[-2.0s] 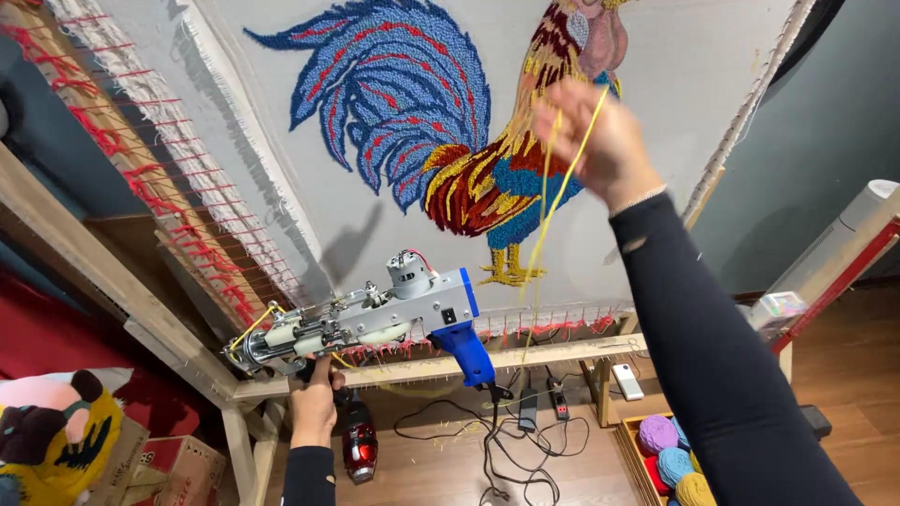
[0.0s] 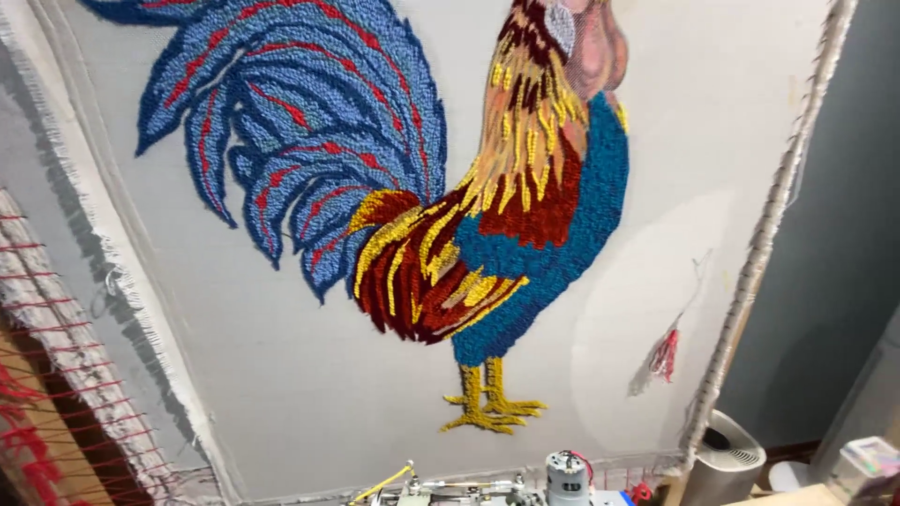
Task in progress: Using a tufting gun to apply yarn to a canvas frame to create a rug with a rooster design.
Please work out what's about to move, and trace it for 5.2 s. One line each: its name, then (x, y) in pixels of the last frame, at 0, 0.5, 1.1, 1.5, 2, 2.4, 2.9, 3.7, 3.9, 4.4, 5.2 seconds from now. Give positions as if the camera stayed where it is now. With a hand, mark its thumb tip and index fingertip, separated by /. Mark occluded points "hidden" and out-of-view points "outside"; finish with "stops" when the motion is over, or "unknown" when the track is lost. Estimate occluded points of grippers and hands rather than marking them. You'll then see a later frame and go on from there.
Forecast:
tufting gun with blue handle: hidden hidden (500, 387) (546, 378) (606, 385) (636, 394) (650, 397) (630, 382) (628, 380) (639, 388) (634, 387)
yellow yarn strand: hidden hidden (407, 488) (432, 484) (488, 471) (513, 474) (518, 471) (517, 461) (516, 464) stops

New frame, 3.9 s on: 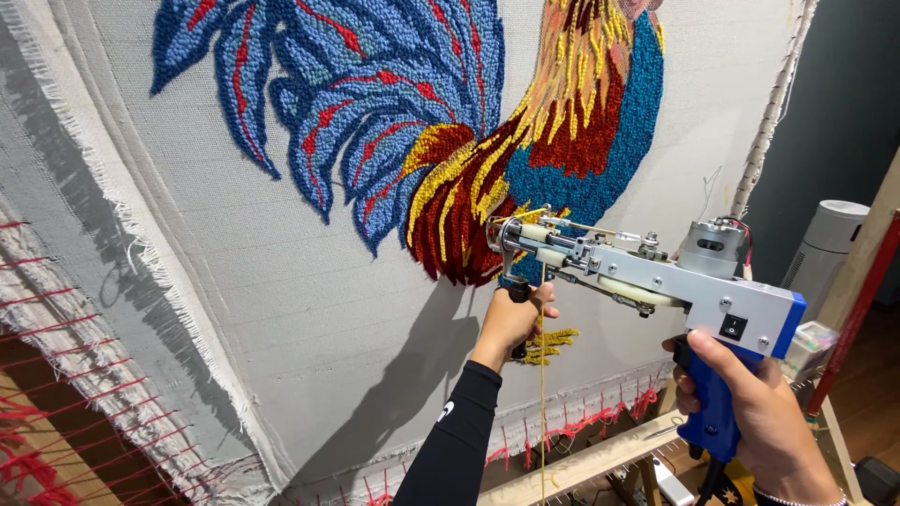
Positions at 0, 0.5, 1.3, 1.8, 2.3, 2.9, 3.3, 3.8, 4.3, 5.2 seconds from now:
tufting gun with blue handle: (658, 280) (669, 285) (668, 284) (652, 275) (604, 281) (598, 278) (598, 273) (618, 276) (679, 293) (648, 294)
yellow yarn strand: (543, 379) (545, 383) (544, 383) (538, 382) (519, 378) (524, 375) (534, 369) (526, 380) (555, 391) (535, 386)
left hand: (549, 283)/(551, 299) (556, 288)/(557, 306) (556, 288)/(557, 307) (546, 280)/(548, 295) (522, 271)/(521, 279) (515, 263)/(515, 262) (513, 261)/(513, 260) (527, 270)/(520, 260) (560, 281)/(572, 286) (545, 290)/(553, 297)
right hand: (697, 337)/(690, 337) (707, 344)/(699, 357) (712, 341)/(705, 350) (689, 335)/(678, 342) (605, 337)/(597, 345) (593, 328)/(581, 343) (593, 325)/(580, 340) (626, 334)/(603, 341) (715, 375)/(678, 372) (676, 360)/(661, 368)

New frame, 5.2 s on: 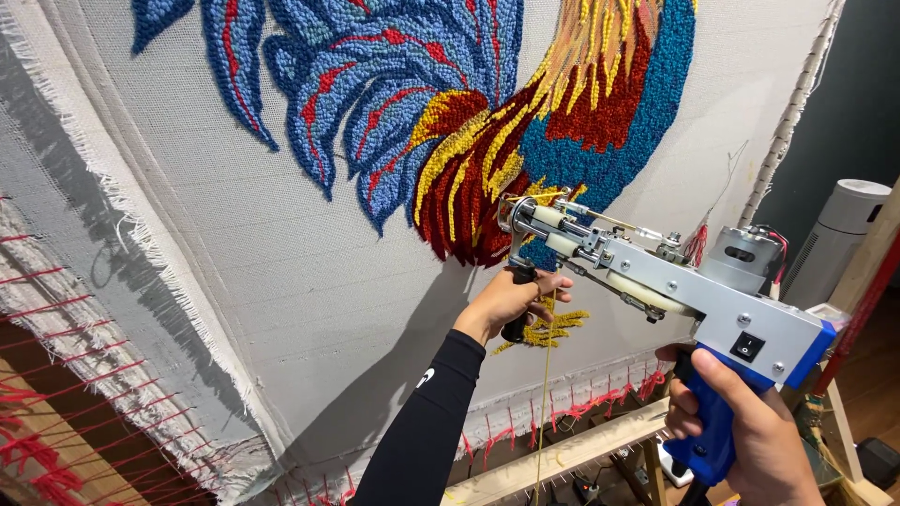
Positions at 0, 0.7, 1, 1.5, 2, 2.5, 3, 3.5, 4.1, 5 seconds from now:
tufting gun with blue handle: (672, 284) (612, 269) (613, 264) (622, 254) (626, 251) (652, 252) (712, 281) (730, 288) (719, 291) (688, 286)
yellow yarn strand: (546, 377) (528, 366) (525, 364) (522, 362) (529, 358) (536, 364) (569, 371) (589, 365) (583, 376) (550, 377)
left hand: (559, 277)/(567, 284) (527, 252)/(532, 261) (521, 248)/(532, 253) (526, 239)/(527, 241) (525, 234)/(524, 235) (542, 241)/(543, 240) (587, 262)/(596, 271) (502, 208)/(490, 192) (518, 246)/(507, 247) (572, 287)/(575, 294)
right hand: (702, 357)/(683, 363) (608, 328)/(592, 338) (608, 323)/(593, 340) (618, 310)/(594, 327) (622, 303)/(601, 325) (659, 315)/(618, 323) (737, 371)/(716, 365) (752, 380)/(747, 379) (744, 381)/(704, 374) (717, 368)/(698, 366)

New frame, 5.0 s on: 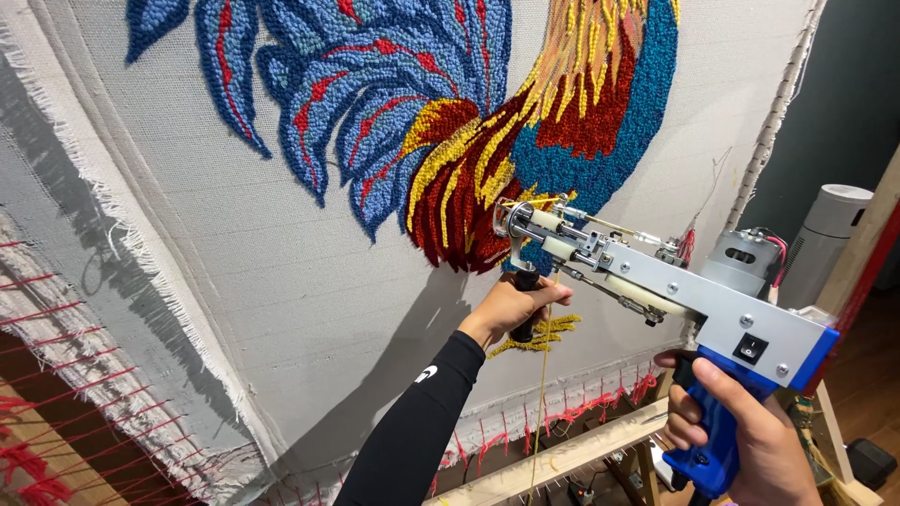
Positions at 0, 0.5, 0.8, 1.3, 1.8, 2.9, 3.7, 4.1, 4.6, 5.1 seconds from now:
tufting gun with blue handle: (675, 288) (659, 273) (647, 276) (678, 278) (660, 271) (613, 256) (620, 247) (629, 247) (635, 246) (722, 272)
yellow yarn strand: (543, 379) (541, 377) (528, 375) (541, 379) (532, 375) (524, 364) (525, 362) (525, 365) (531, 366) (558, 378)
left hand: (564, 291)/(566, 298) (560, 281)/(558, 288) (552, 271)/(552, 273) (564, 277)/(567, 277) (554, 272)/(552, 278) (512, 251)/(511, 248) (512, 244)/(510, 243) (517, 243)/(515, 246) (525, 243)/(524, 244) (588, 262)/(602, 266)
right hand: (704, 368)/(686, 366) (677, 341)/(642, 343) (665, 350)/(649, 351) (704, 358)/(676, 354) (680, 346)/(647, 343) (609, 317)/(586, 325) (619, 307)/(595, 321) (628, 306)/(599, 317) (642, 312)/(605, 315) (742, 377)/(698, 353)

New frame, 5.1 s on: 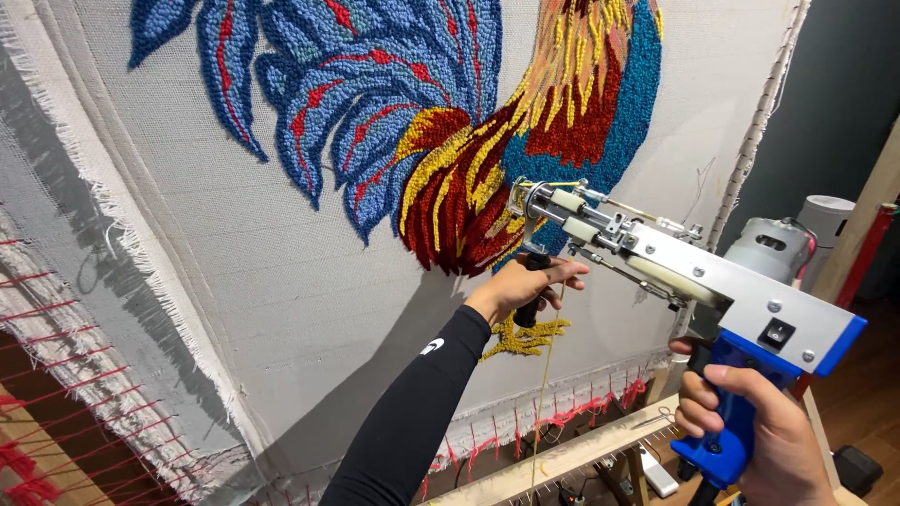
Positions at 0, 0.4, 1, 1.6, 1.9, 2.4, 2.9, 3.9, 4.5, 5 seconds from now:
tufting gun with blue handle: (697, 273) (673, 275) (658, 272) (605, 257) (607, 252) (615, 249) (619, 249) (620, 244) (679, 264) (702, 270)
yellow yarn strand: (544, 377) (548, 378) (532, 379) (515, 368) (528, 363) (512, 362) (522, 365) (534, 354) (553, 362) (560, 367)
left hand: (572, 264)/(586, 269) (560, 273)/(573, 278) (548, 277)/(561, 283) (508, 257)/(510, 261) (510, 250)/(510, 251) (512, 248)/(511, 254) (515, 245)/(516, 250) (520, 234)/(521, 239) (569, 255)/(576, 256) (576, 252)/(582, 260)
right hand: (716, 372)/(676, 351) (694, 369)/(654, 348) (679, 363)/(639, 343) (596, 331)/(581, 323) (599, 324)/(586, 321) (607, 322)/(594, 319) (611, 322)/(594, 319) (611, 320)/(595, 316) (696, 359)/(670, 349) (722, 370)/(703, 363)

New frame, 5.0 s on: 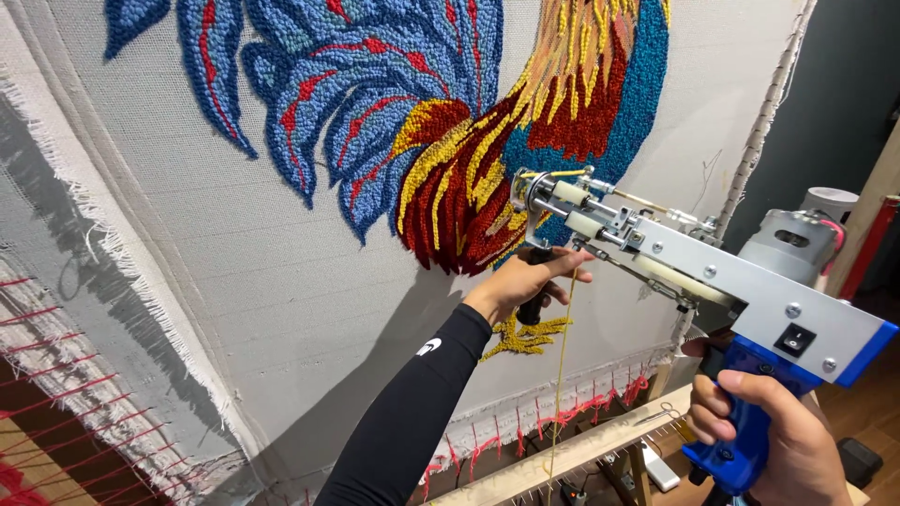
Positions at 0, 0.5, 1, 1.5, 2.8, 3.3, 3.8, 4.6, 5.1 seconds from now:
tufting gun with blue handle: (710, 273) (680, 275) (676, 272) (630, 263) (602, 260) (609, 253) (618, 249) stops
yellow yarn strand: (561, 372) (540, 377) (544, 377) (531, 372) (510, 368) (523, 366) (519, 369) (528, 360) (522, 354)
left hand: (578, 253)/(583, 261) (559, 278)/(570, 284) (556, 279)/(570, 283) (533, 262)/(545, 266) (485, 252)/(475, 259) (488, 250)/(484, 267) (491, 245)/(483, 261) (500, 242)/(489, 253) (507, 236)/(492, 251)
right hand: (730, 377)/(710, 369) (704, 374)/(665, 354) (702, 367)/(663, 344) (636, 351)/(613, 334) (591, 342)/(575, 330) (598, 332)/(579, 325) (608, 325)/(591, 319) (608, 331)/(589, 320) (614, 328)/(598, 320)

